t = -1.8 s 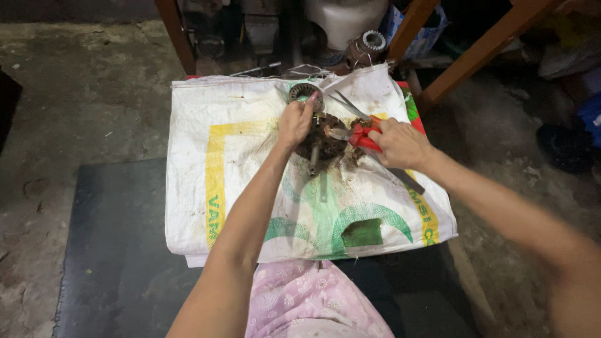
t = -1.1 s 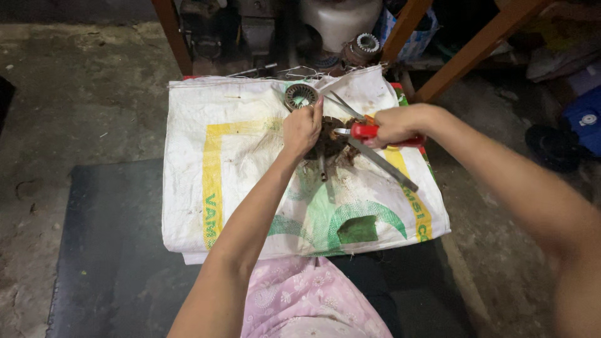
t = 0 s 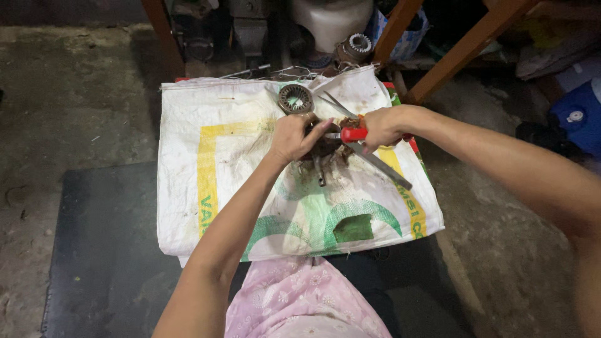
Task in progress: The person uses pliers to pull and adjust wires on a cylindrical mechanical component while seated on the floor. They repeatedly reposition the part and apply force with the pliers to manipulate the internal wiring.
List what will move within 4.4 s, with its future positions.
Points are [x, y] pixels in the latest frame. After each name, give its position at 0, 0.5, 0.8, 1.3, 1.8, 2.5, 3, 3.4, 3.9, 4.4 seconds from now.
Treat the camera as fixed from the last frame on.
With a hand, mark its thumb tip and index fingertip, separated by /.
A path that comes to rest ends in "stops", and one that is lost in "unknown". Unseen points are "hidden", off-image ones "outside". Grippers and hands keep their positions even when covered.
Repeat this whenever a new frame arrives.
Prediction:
red-handled pliers: [358, 135] [355, 136] [356, 138] [351, 136] [348, 149] [351, 146] [353, 134] [346, 132] [340, 138] [331, 152]
rusty round motor part with shaft: [317, 142] [311, 139] [312, 141] [310, 138] stops
left hand: [329, 124]/[316, 127] [324, 106]/[307, 122] [317, 106]/[303, 124] [306, 98]/[297, 119] [301, 100]/[298, 110] [313, 110]/[309, 115] [307, 109]/[301, 124] [304, 107]/[302, 123] [312, 106]/[310, 115] [305, 108]/[296, 122]
right hand: [367, 155]/[372, 144] [370, 151]/[371, 141] [378, 148]/[368, 131] [368, 135]/[361, 116] [362, 159]/[358, 133] [366, 155]/[367, 148] [367, 139]/[369, 130] [362, 134]/[365, 128] [352, 148]/[355, 140] [332, 173]/[329, 157]

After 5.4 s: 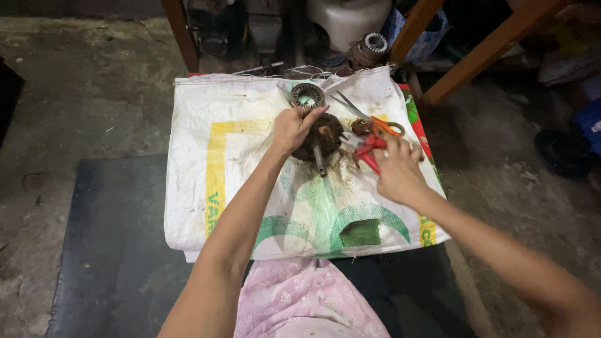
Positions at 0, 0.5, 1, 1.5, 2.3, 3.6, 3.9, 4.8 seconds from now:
red-handled pliers: [369, 152] [364, 171] [358, 165] [354, 162] [350, 154] [354, 144] [350, 144] [356, 157]
right hand: [389, 176]/[381, 157] [381, 187]/[356, 181] [374, 181]/[349, 178] [369, 182]/[362, 176] [367, 175]/[359, 159] [357, 178]/[369, 159] [354, 171]/[363, 160] [357, 178]/[360, 174]

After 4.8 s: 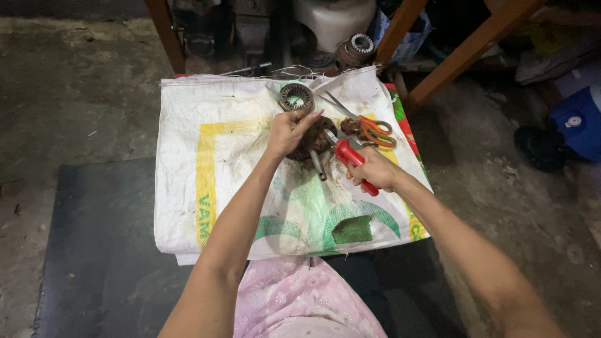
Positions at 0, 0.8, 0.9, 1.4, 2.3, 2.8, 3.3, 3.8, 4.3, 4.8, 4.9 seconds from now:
red-handled pliers: [349, 156] [351, 160] [351, 160] [347, 158] [347, 144] [340, 151] [343, 157] [336, 159] [334, 162] [335, 160] [337, 158]
left hand: [316, 116]/[310, 122] [318, 120]/[305, 128] [318, 119]/[306, 128] [316, 117]/[314, 121] [323, 113]/[312, 110] [325, 120]/[309, 129] [317, 119]/[301, 133] [312, 119]/[313, 116] [310, 121]/[308, 117] [324, 111]/[303, 123] [324, 115]/[306, 117]
right hand: [351, 176]/[354, 173] [358, 181]/[353, 179] [358, 181]/[354, 178] [352, 177]/[354, 172] [349, 179]/[360, 157] [347, 176]/[354, 161] [344, 174]/[345, 176] [342, 181]/[343, 183] [338, 178]/[341, 177] [339, 176]/[340, 169] [347, 180]/[344, 173]

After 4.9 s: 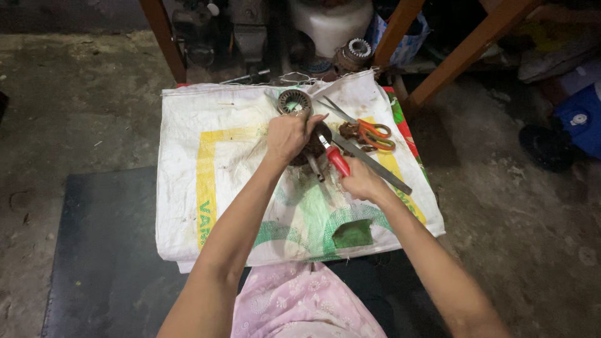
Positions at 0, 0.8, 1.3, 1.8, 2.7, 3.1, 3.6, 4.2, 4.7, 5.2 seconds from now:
red-handled pliers: [337, 160] [344, 156] [338, 154] [339, 165] [360, 159] [358, 134] [357, 122] [352, 119] [353, 123] [354, 127]
left hand: [323, 117]/[306, 120] [326, 107]/[306, 120] [312, 103]/[299, 118] [311, 106]/[302, 117] [316, 107]/[305, 123] [317, 107]/[313, 116] stops
right hand: [347, 182]/[345, 175] [355, 174]/[352, 168] [347, 167]/[345, 158] [350, 183]/[348, 167] [372, 179]/[374, 168] [374, 142]/[373, 130] [372, 131]/[372, 120] [367, 126]/[371, 117] [371, 129]/[368, 110] [374, 133]/[376, 129]

